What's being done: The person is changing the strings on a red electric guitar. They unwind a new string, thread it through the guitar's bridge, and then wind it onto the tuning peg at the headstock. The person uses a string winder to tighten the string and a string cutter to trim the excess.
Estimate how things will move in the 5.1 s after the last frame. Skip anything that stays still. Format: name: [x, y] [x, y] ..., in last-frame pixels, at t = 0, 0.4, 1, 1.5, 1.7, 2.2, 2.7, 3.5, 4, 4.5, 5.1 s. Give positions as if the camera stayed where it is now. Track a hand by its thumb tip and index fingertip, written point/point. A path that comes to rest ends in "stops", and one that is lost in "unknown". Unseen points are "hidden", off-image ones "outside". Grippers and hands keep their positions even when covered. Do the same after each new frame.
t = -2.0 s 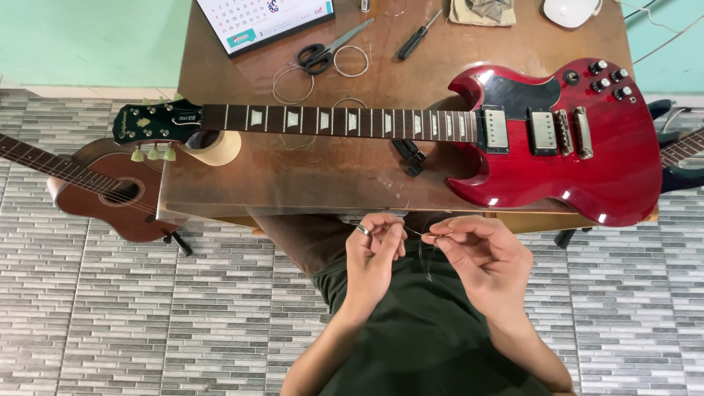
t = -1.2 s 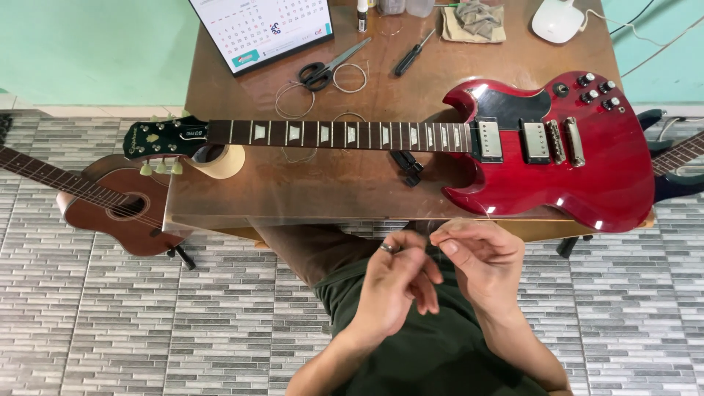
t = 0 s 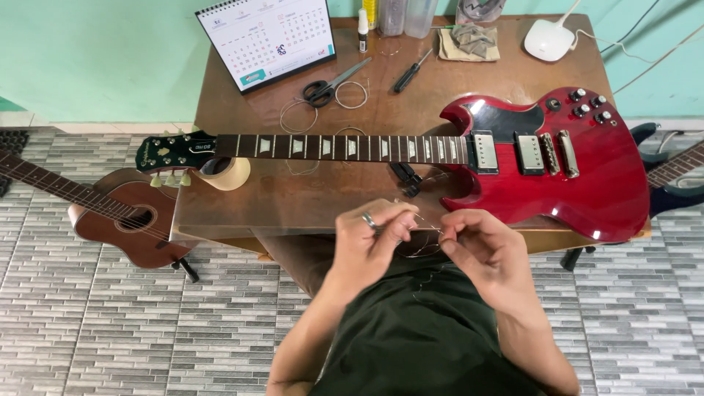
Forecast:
thin metal guitar string: [427, 236] [432, 236] [419, 232] [435, 239] [449, 242] [452, 245] [457, 246] [482, 238] [504, 217] [467, 225] [350, 239]
left hand: [411, 216]/[419, 216] [413, 229]/[405, 237] [381, 214]/[359, 242] [399, 259]/[403, 250] [442, 266]/[428, 236] [441, 255]/[441, 251] [444, 260]/[444, 256] [422, 252]/[428, 253] [333, 230]/[342, 231] [266, 267]/[274, 267] [101, 262]/[109, 275]
right hand: [443, 244]/[444, 226] [463, 235]/[458, 235] [453, 243]/[450, 245] [460, 235]/[460, 238] [465, 247]/[466, 241] [468, 252]/[469, 246] [475, 258]/[479, 250] [564, 228]/[551, 225] unknown

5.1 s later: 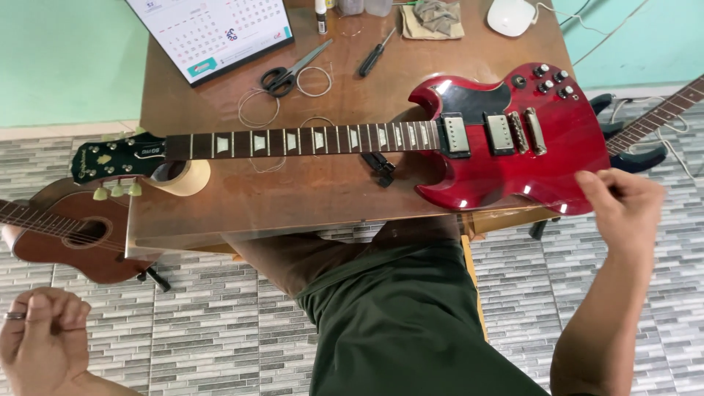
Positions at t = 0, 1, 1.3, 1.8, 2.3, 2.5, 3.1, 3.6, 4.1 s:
thin metal guitar string: [324, 242] [344, 226] [350, 215] [352, 212] [349, 216] [349, 217] [350, 216] [337, 223] [373, 252]
left hand: [41, 296]/[53, 310] [88, 272]/[105, 310] [91, 257]/[120, 285] [88, 256]/[120, 279] [76, 267]/[108, 286] [77, 270]/[110, 290] [82, 276]/[113, 296] [67, 287]/[103, 310] [213, 315]/[214, 312]
right hand: [580, 171]/[582, 200] [599, 147]/[602, 190] [607, 150]/[602, 186] [609, 147]/[597, 187] [608, 145]/[596, 187] [608, 144]/[599, 184] [609, 138]/[602, 179] [593, 136]/[603, 174] [525, 195]/[511, 192]

